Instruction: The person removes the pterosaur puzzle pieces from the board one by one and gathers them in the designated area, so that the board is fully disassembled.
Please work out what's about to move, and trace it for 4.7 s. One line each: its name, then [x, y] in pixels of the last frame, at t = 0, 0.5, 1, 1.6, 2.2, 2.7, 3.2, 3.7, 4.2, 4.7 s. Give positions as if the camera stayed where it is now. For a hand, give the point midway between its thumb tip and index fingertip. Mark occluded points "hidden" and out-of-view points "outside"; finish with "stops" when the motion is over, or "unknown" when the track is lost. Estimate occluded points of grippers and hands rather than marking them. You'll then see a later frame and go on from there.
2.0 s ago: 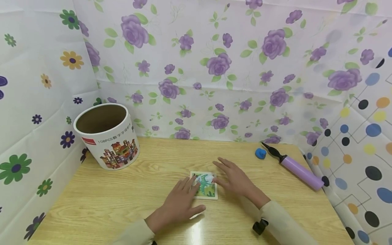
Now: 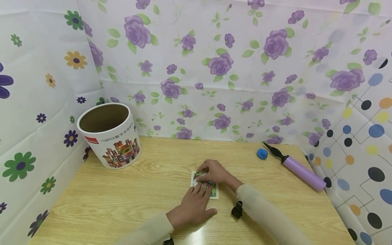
dark green and white corner puzzle piece: [197, 176] [197, 176] [197, 177] [198, 176] [207, 170] [225, 173] [228, 175] [228, 175] [228, 176] hidden
right hand: [194, 175] [193, 175] [194, 174] [194, 172] [206, 163] [221, 166] [225, 168] [225, 169] [219, 168] [204, 170]

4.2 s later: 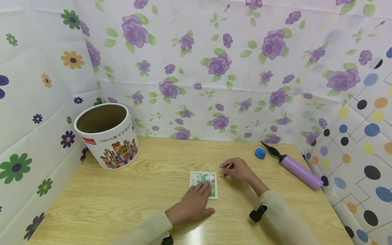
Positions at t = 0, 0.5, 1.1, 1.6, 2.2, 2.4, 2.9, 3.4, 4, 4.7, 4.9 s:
teal and pale blue edge puzzle piece: [203, 177] [203, 177] [203, 178] [203, 178] [202, 178] [203, 178] [203, 177] [207, 175] [227, 174] [238, 176] [238, 176]
right hand: [218, 168] [202, 170] [196, 173] [196, 175] [198, 172] [199, 171] [198, 171] [203, 169] [223, 168] [234, 171] [233, 171]

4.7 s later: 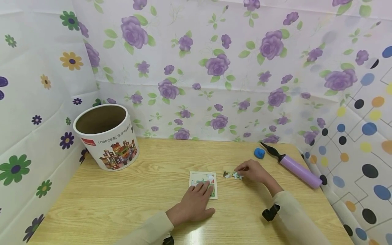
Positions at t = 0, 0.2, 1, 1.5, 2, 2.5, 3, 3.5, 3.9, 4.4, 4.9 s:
white corner puzzle piece with red mark: [211, 178] [211, 178] [211, 178] [211, 178] [211, 178] [210, 179] [210, 179] [210, 179] [210, 178] [218, 175] [237, 174]
right hand: [233, 170] [233, 171] [228, 167] [211, 168] [207, 172] [204, 175] [204, 177] [204, 178] [205, 173] [215, 168] [233, 167]

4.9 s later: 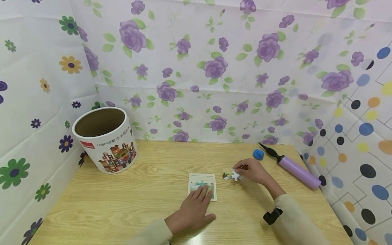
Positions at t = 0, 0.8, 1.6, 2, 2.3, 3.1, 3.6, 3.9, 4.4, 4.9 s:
white corner puzzle piece with red mark: [236, 176] [248, 178] stops
right hand: [232, 169] [243, 171] [241, 169] [227, 170] [217, 172] [197, 176] [191, 180] stops

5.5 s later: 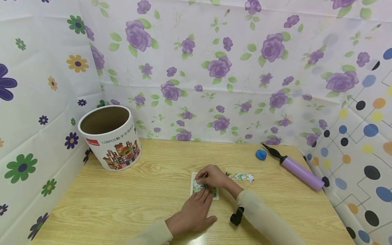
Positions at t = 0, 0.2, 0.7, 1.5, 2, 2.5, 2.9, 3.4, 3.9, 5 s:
pale blue edge puzzle piece: [198, 184] [198, 183] [209, 178] [229, 184] stops
right hand: [194, 179] [195, 177] [207, 173] [225, 178] [226, 182] [225, 181] [221, 176] [210, 175] [201, 178] [201, 179]

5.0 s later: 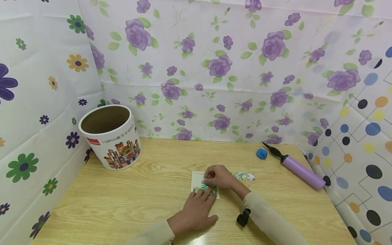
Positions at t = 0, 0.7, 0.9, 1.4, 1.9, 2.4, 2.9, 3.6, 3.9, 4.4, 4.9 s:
teal center puzzle piece: [206, 184] [213, 181] [221, 178] [238, 181] [243, 186] [243, 186] [243, 189] hidden hidden hidden hidden
right hand: [202, 178] [212, 171] [219, 170] [235, 174] [239, 179] [238, 177] [220, 175] [208, 178] stops

